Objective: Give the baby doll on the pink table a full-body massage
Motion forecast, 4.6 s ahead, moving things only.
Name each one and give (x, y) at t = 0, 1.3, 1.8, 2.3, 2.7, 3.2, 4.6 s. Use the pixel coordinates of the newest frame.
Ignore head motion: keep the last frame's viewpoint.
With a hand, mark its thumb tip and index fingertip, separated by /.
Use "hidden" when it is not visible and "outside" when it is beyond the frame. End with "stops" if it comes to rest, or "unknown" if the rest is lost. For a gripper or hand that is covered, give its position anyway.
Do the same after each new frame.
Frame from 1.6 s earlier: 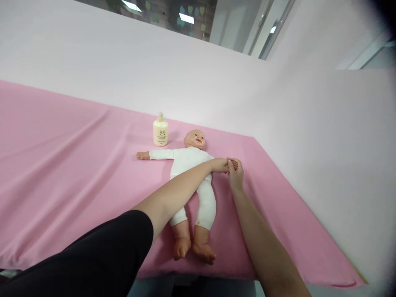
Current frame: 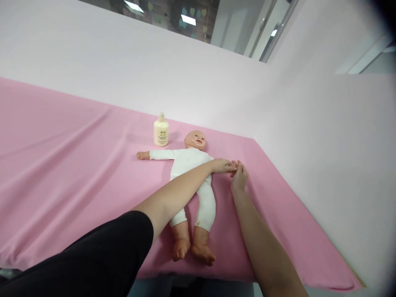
left hand: (236, 170)/(230, 172) (267, 195)/(267, 195) unknown

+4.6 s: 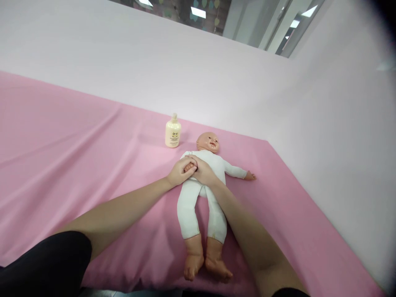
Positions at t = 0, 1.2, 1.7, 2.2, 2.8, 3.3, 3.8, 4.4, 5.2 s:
left hand: (196, 166)/(196, 168) (196, 164)/(196, 165) (196, 164)/(197, 162) (196, 164)/(194, 162) (194, 163)/(190, 163) (191, 160)/(191, 163) (195, 165)/(198, 170) (194, 163)/(191, 159) (166, 145)/(159, 148)

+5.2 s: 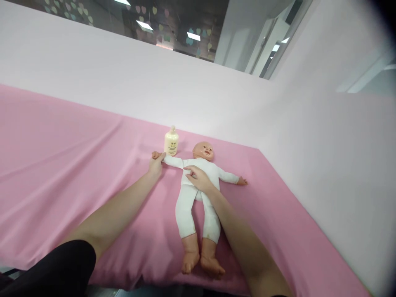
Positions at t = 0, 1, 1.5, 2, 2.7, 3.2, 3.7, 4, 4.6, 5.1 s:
left hand: (166, 153)/(159, 157) (189, 199)/(195, 197) (191, 208)/(200, 206) (194, 223)/(206, 213) (194, 212)/(208, 220) (194, 214)/(205, 222) (194, 208)/(205, 227) (194, 211)/(203, 221) (195, 209)/(209, 223) (194, 205)/(203, 222)
right hand: (188, 175)/(183, 169) (200, 212)/(191, 195) (202, 234)/(189, 206) (189, 261)/(186, 237) (187, 267)/(190, 257) (184, 256)/(186, 251) (186, 274)/(187, 256) (182, 258)/(178, 248) (184, 283)/(190, 259) outside/(190, 261)

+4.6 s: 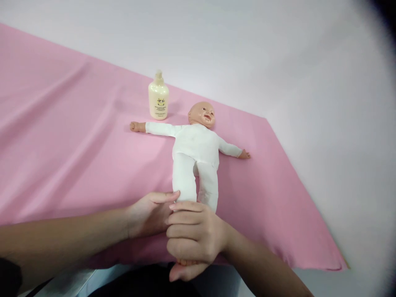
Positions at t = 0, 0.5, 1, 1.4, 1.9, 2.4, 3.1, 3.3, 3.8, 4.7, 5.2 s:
left hand: (184, 192)/(202, 207) (183, 186)/(194, 206) (181, 178)/(192, 204) (182, 182)/(197, 204) (184, 188)/(193, 206) (183, 189)/(192, 212) (185, 190)/(194, 210) (184, 190)/(193, 208) (183, 187)/(190, 204) (184, 183)/(191, 198) (182, 180)/(191, 195)
right hand: (163, 287)/(175, 252) outside/(176, 251) (159, 289)/(168, 249) outside/(161, 251) outside/(165, 249) (164, 295)/(163, 250) (162, 293)/(167, 248) (163, 290)/(161, 246) (161, 283)/(155, 244) (161, 273)/(165, 245) (162, 279)/(160, 245)

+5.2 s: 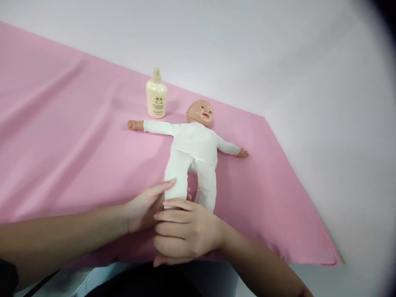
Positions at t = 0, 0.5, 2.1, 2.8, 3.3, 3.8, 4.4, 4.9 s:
left hand: (179, 179)/(189, 194) (176, 174)/(185, 187) (183, 255)/(186, 239) (179, 225)/(196, 223) unknown
right hand: (159, 277)/(157, 244) (161, 289)/(161, 245) (192, 190)/(203, 199) (190, 221)/(182, 207) (178, 240)/(186, 215) (183, 242)/(173, 227) (186, 217)/(186, 192) (182, 204)/(179, 197)

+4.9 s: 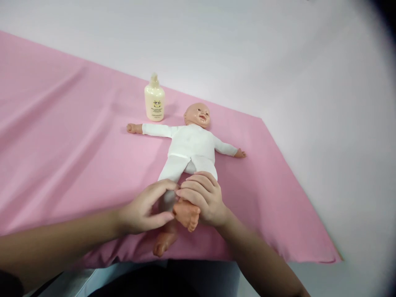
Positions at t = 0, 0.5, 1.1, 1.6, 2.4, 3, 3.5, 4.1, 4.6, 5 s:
left hand: (173, 210)/(179, 195) (174, 242)/(179, 216) (181, 223)/(185, 221) (185, 227)/(181, 221) (184, 223)/(177, 217) (182, 223)/(178, 219) (183, 223)/(180, 203) (179, 215)/(182, 202) (181, 225)/(175, 213) (176, 201)/(176, 205)
right hand: (179, 203)/(177, 195) (173, 222)/(185, 205) (180, 233)/(173, 213) (179, 227)/(178, 220) (184, 221)/(185, 224) (182, 225)/(176, 226) (171, 271)/(180, 234) (173, 241)/(179, 230) (172, 240)/(167, 231) (171, 239)/(171, 237)

